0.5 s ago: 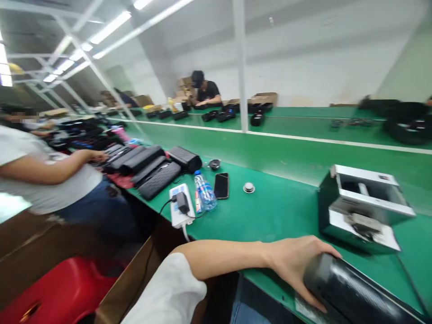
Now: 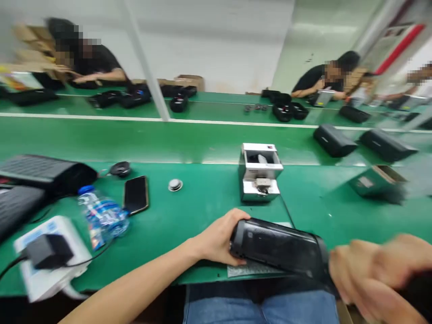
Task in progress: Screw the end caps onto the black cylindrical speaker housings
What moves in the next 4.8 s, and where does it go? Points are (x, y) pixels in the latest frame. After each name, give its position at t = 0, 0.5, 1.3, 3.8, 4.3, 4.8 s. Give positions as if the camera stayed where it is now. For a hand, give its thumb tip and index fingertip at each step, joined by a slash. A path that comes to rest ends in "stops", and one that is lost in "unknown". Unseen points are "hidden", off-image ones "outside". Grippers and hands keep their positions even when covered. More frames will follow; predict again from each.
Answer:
black electric screwdriver: hidden outside (319, 116) outside (419, 117) (338, 123)

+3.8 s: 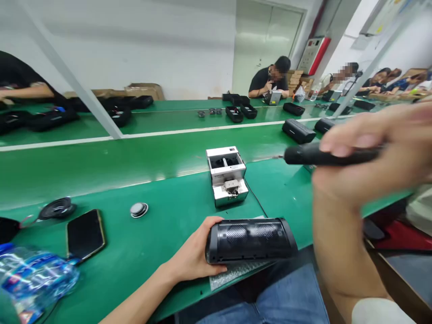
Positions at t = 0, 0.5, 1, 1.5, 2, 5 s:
black electric screwdriver: (358, 155) (296, 121) (258, 128) (274, 122) (307, 133) outside
left hand: (220, 268)/(222, 221) (223, 272)/(224, 222) (225, 274)/(224, 222) (225, 274)/(224, 222) (224, 274)/(225, 222) (229, 277)/(215, 225)
right hand: (362, 124)/(379, 127) (260, 124)/(272, 121) (229, 136)/(238, 134) (238, 128)/(248, 128) (281, 117)/(295, 105) (396, 235)/(419, 226)

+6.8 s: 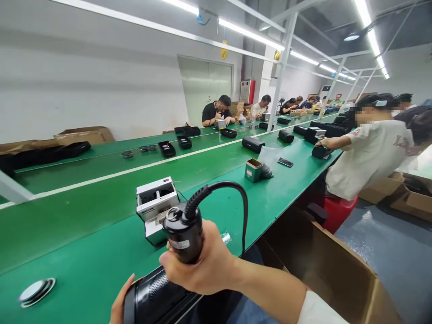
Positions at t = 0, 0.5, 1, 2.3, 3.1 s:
black cylindrical speaker: hidden hidden (36, 323) (92, 201) (104, 201)
black electric screwdriver: (184, 238) (232, 178) (220, 186) (218, 193) (216, 191)
right hand: (152, 281)/(177, 247) (204, 191)/(207, 170) (214, 177)/(211, 174) (211, 183)/(211, 185) (210, 180)/(210, 184)

